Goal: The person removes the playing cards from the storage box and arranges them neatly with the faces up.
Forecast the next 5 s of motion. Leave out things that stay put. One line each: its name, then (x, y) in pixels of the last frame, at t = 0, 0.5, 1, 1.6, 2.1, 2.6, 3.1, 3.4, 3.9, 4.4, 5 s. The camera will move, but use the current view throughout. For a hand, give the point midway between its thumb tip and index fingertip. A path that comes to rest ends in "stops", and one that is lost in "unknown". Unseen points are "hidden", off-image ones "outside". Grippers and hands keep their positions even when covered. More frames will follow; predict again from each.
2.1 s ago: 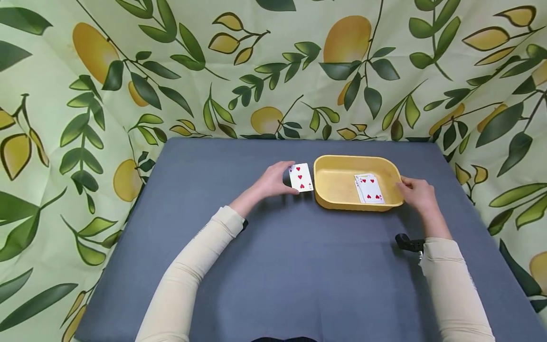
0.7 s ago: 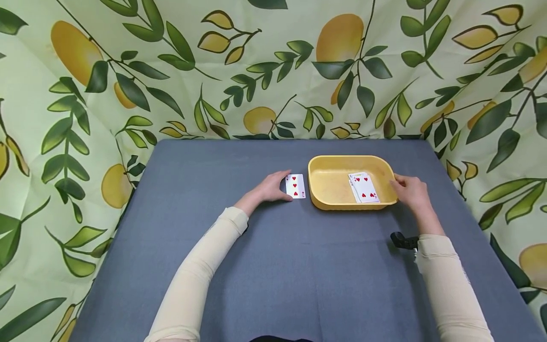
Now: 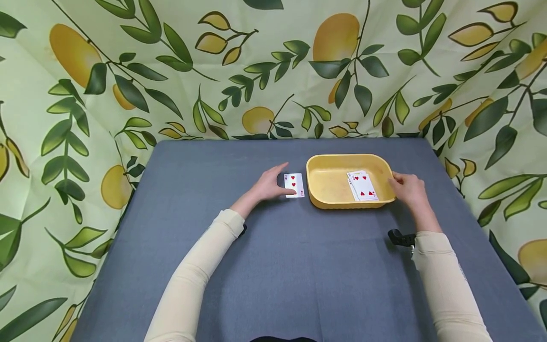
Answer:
four of hearts playing card: (363, 186) (363, 186) (363, 186) (363, 186) (363, 186) (367, 186) (366, 187) (366, 186) (365, 182) (357, 175) (285, 174)
left hand: (294, 177) (305, 170) (332, 170) (361, 176) (374, 182) (371, 190) (371, 190) (371, 187) (368, 181) (357, 174) (286, 174)

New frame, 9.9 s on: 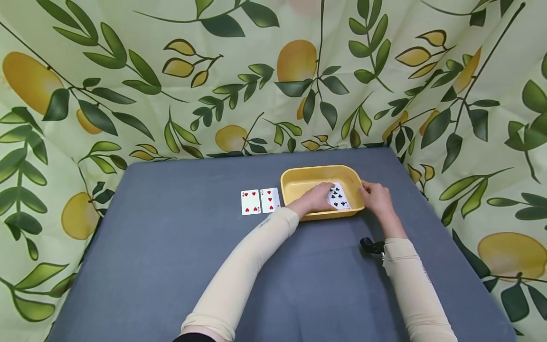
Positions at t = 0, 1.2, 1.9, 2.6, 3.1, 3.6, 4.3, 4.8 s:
seven of clubs playing card: (338, 196) (337, 195) (335, 193) (304, 183) (244, 194) (227, 203) stops
left hand: (340, 198) (339, 197) (337, 192) (304, 182) (244, 193) (226, 202) stops

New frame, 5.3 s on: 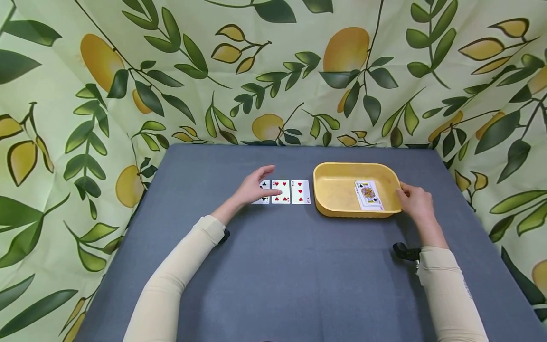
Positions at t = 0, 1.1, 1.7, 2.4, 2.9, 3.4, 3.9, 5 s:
king of spades playing card: (368, 194) (368, 194) (368, 194) (376, 192) (376, 191) (372, 190) (330, 174) (236, 191)
left hand: (280, 180) (355, 185) (373, 190) (372, 193) (372, 193) (368, 189) (323, 174) (235, 191)

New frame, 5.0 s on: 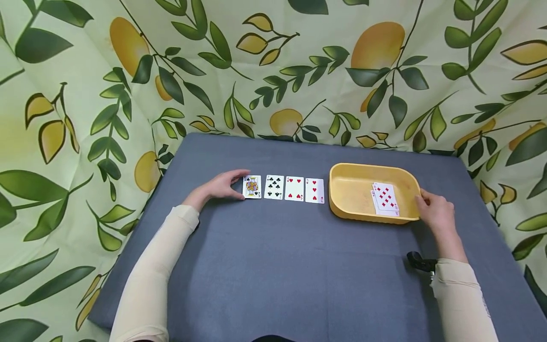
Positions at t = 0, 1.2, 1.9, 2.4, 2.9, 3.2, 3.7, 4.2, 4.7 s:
left hand: (249, 185) (255, 183) (281, 172) (311, 174) (346, 181) (367, 186) (393, 193) (395, 198) (391, 200)

